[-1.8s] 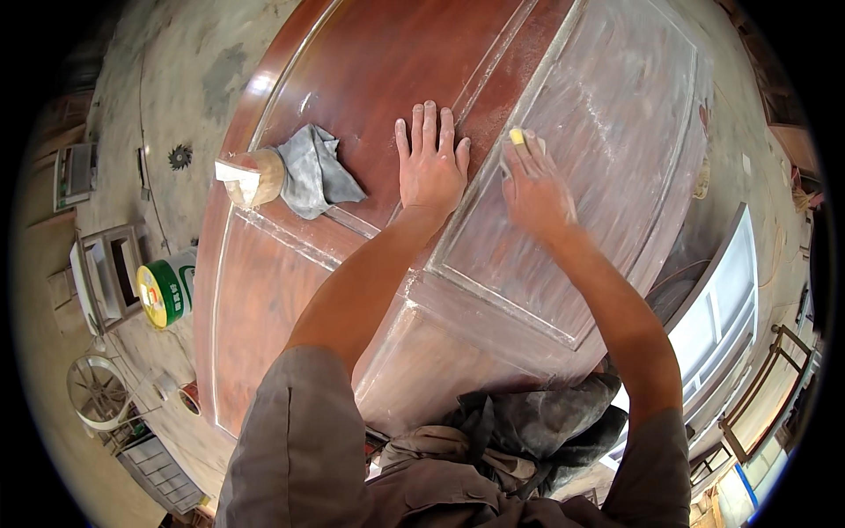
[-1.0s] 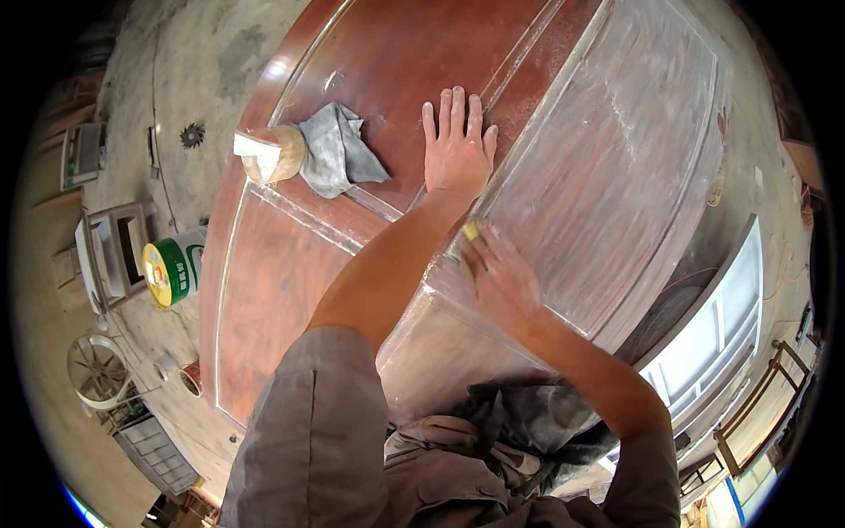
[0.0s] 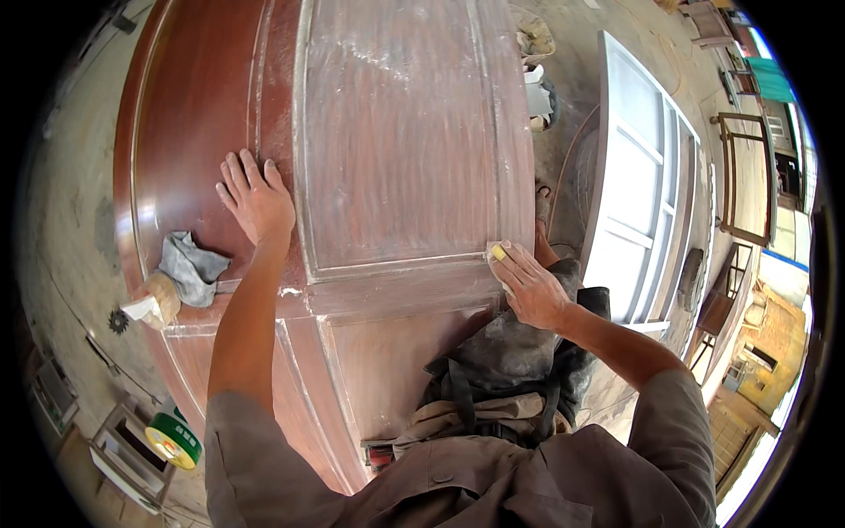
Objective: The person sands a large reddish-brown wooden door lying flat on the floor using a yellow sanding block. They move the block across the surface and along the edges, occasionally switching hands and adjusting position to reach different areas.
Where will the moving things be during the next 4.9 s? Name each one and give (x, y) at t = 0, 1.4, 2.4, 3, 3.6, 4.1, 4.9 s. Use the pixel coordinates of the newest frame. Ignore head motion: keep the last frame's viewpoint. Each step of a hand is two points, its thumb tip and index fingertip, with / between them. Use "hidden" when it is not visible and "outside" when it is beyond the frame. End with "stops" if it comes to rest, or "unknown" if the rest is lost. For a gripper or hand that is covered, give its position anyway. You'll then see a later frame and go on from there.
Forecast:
worn pale sandpaper piece: (498, 257) (475, 100) (465, 252) (455, 299) (413, 342) stops
left hand: (270, 164)/(244, 150) (268, 174)/(246, 157) (267, 173)/(242, 158) (264, 172)/(241, 156) (289, 224)/(260, 204) (300, 232)/(266, 212) (298, 248)/(260, 234)
right hand: (505, 291)/(491, 259) (477, 130)/(483, 103) (456, 251)/(462, 208) (453, 324)/(453, 291) (558, 183)/(556, 181) (565, 171)/(561, 169) (517, 73)/(514, 68)

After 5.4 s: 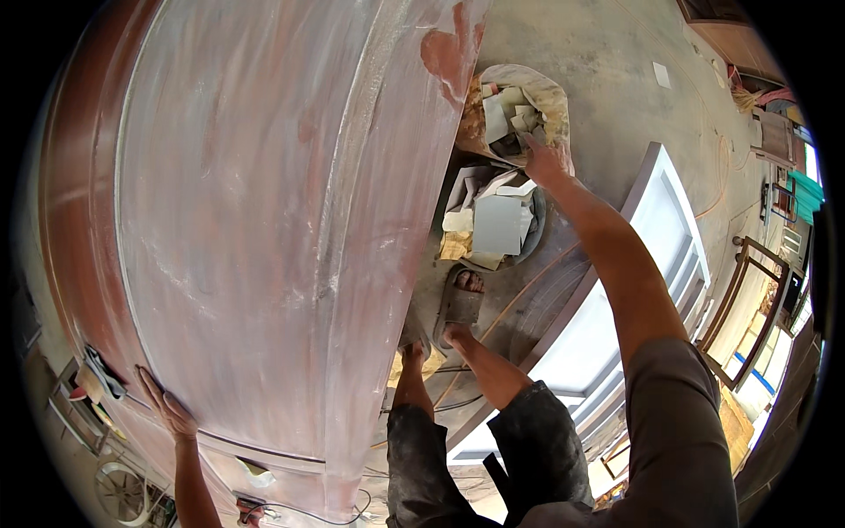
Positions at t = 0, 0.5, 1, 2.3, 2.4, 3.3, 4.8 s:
folded gray sandpaper sheet: hidden hidden hidden (463, 426) (463, 405) (449, 447) (229, 409)
left hand: (166, 389)/(142, 365) (167, 383)/(146, 364) (403, 487)/(381, 462) (460, 461)/(455, 463) (432, 462)/(400, 454) (420, 462)/(418, 419) (251, 414)/(217, 410)
right hand: (531, 148)/(532, 142) (546, 163)/(546, 157) (534, 165)/(529, 154) (503, 401)/(485, 408) (489, 391)/(476, 385) (455, 436)/(471, 438) (490, 145)/(486, 159)

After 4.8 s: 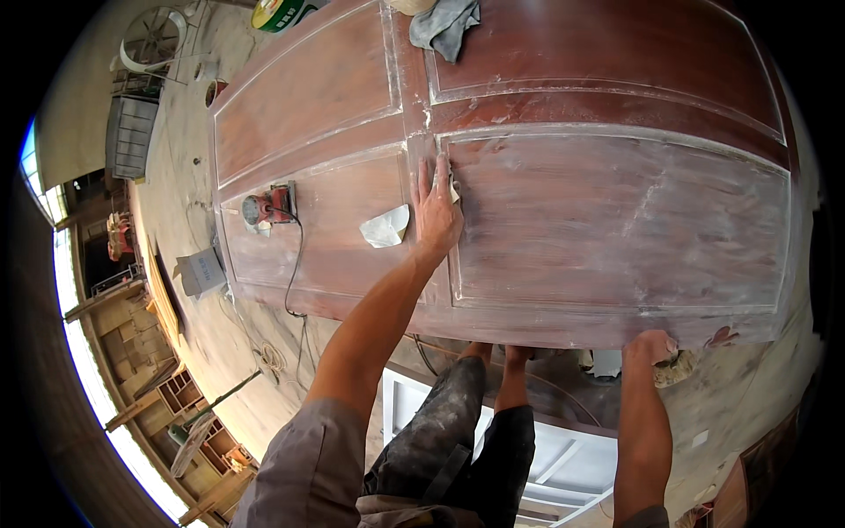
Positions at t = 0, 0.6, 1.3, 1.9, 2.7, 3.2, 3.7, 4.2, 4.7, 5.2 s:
folded gray sandpaper sheet: (450, 189) (439, 170) (452, 321) (455, 309) (492, 308) (512, 308) (505, 319) (643, 311) (619, 304) (626, 316)
left hand: (450, 213)/(444, 174) (437, 197)/(437, 153) (445, 336)/(453, 298) (440, 321)/(475, 310) (466, 319)/(503, 306) (499, 320)/(536, 306) (501, 323)/(540, 306) (615, 319)/(655, 306) (595, 309)/(630, 303) (616, 326)/(652, 311)
right hand: (670, 346)/(656, 341) (668, 346)/(656, 339) (672, 345)/(659, 339) (669, 345)/(659, 340) (668, 344)/(656, 340) (664, 344)/(653, 340) (690, 347)/(680, 345) (715, 343)/(705, 334) stops

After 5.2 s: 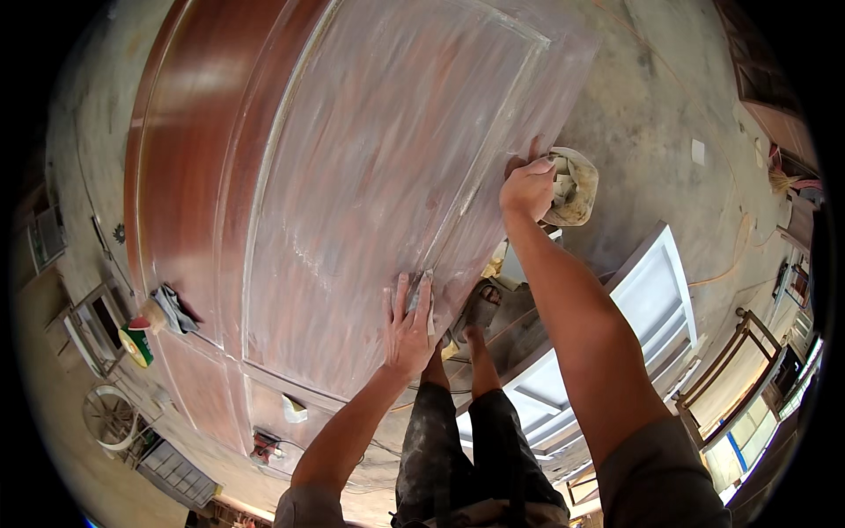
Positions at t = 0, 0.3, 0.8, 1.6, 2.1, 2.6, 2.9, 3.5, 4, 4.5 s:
folded gray sandpaper sheet: (421, 298) (465, 204) (467, 201) (518, 88) (452, 217) (432, 231) (256, 261) (254, 347) (255, 310) (269, 182)
left hand: (433, 304)/(432, 265) (461, 240)/(469, 193) (470, 208)/(482, 165) (525, 104)/(526, 63) (449, 237)/(461, 193) (426, 255)/(431, 216) (278, 256)/(257, 227) (266, 351)/(247, 333) (269, 310)/(248, 287) (284, 179)/(272, 144)
right hand: (544, 156)/(543, 157) (542, 156)/(535, 160) (538, 165)/(529, 167) (536, 166)/(520, 172) (542, 159)/(530, 160) (546, 155)/(538, 145) (549, 154)/(547, 154) (558, 146)/(558, 153) (555, 150)/(553, 162) (545, 162)/(534, 155)

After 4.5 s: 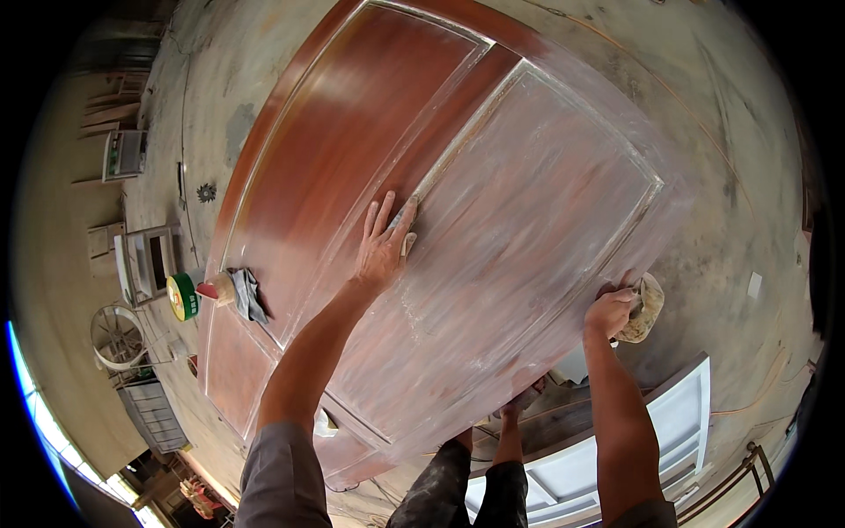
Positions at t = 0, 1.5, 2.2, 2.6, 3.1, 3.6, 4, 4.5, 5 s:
folded gray sandpaper sheet: (403, 227) (467, 148) (518, 87) (548, 104) (559, 110) (504, 124) (515, 102) (508, 89) (513, 118)
left hand: (417, 229)/(418, 196) (479, 151)/(484, 121) (539, 98)/(534, 74) (570, 124)/(570, 97) (576, 132)/(578, 105) (518, 134)/(514, 102) (525, 117)/(519, 89) (518, 113)/(516, 82) (520, 142)/(518, 110)
right hand: (631, 288)/(623, 277) (625, 295)/(606, 287) (625, 295)/(612, 282) (621, 297)/(606, 285) (618, 296)/(601, 284) (625, 294)/(610, 279) stops

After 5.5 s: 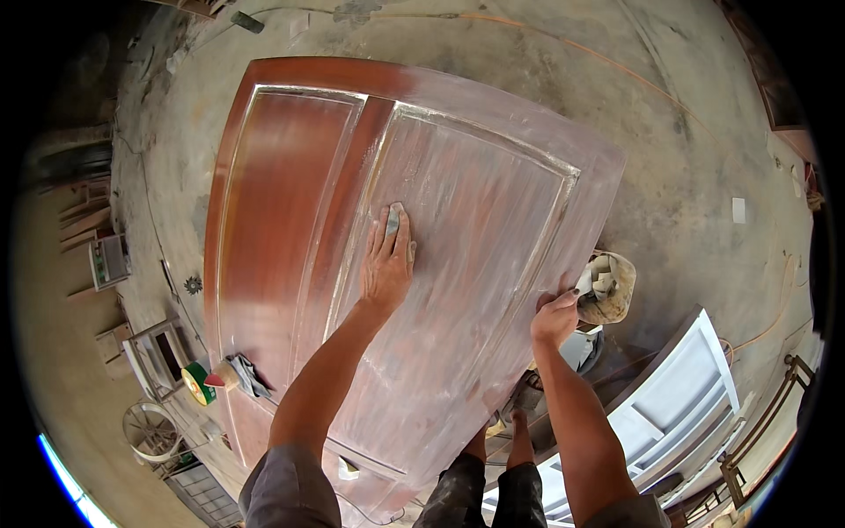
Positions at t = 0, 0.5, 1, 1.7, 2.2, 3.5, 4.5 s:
folded gray sandpaper sheet: (397, 231) (420, 212) (441, 164) (445, 247) (473, 203) (515, 177) (467, 364)
left hand: (414, 226)/(407, 194) (438, 210)/(429, 175) (458, 181)/(446, 147) (465, 247)/(457, 216) (494, 195)/(486, 161) (526, 216)/(525, 183) (476, 380)/(478, 353)
right hand: (574, 289)/(561, 274) (572, 289)/(561, 274) (566, 287)/(557, 278) (570, 289)/(551, 280) (566, 285)/(556, 273) (563, 287)/(547, 290) (570, 284)/(555, 277)

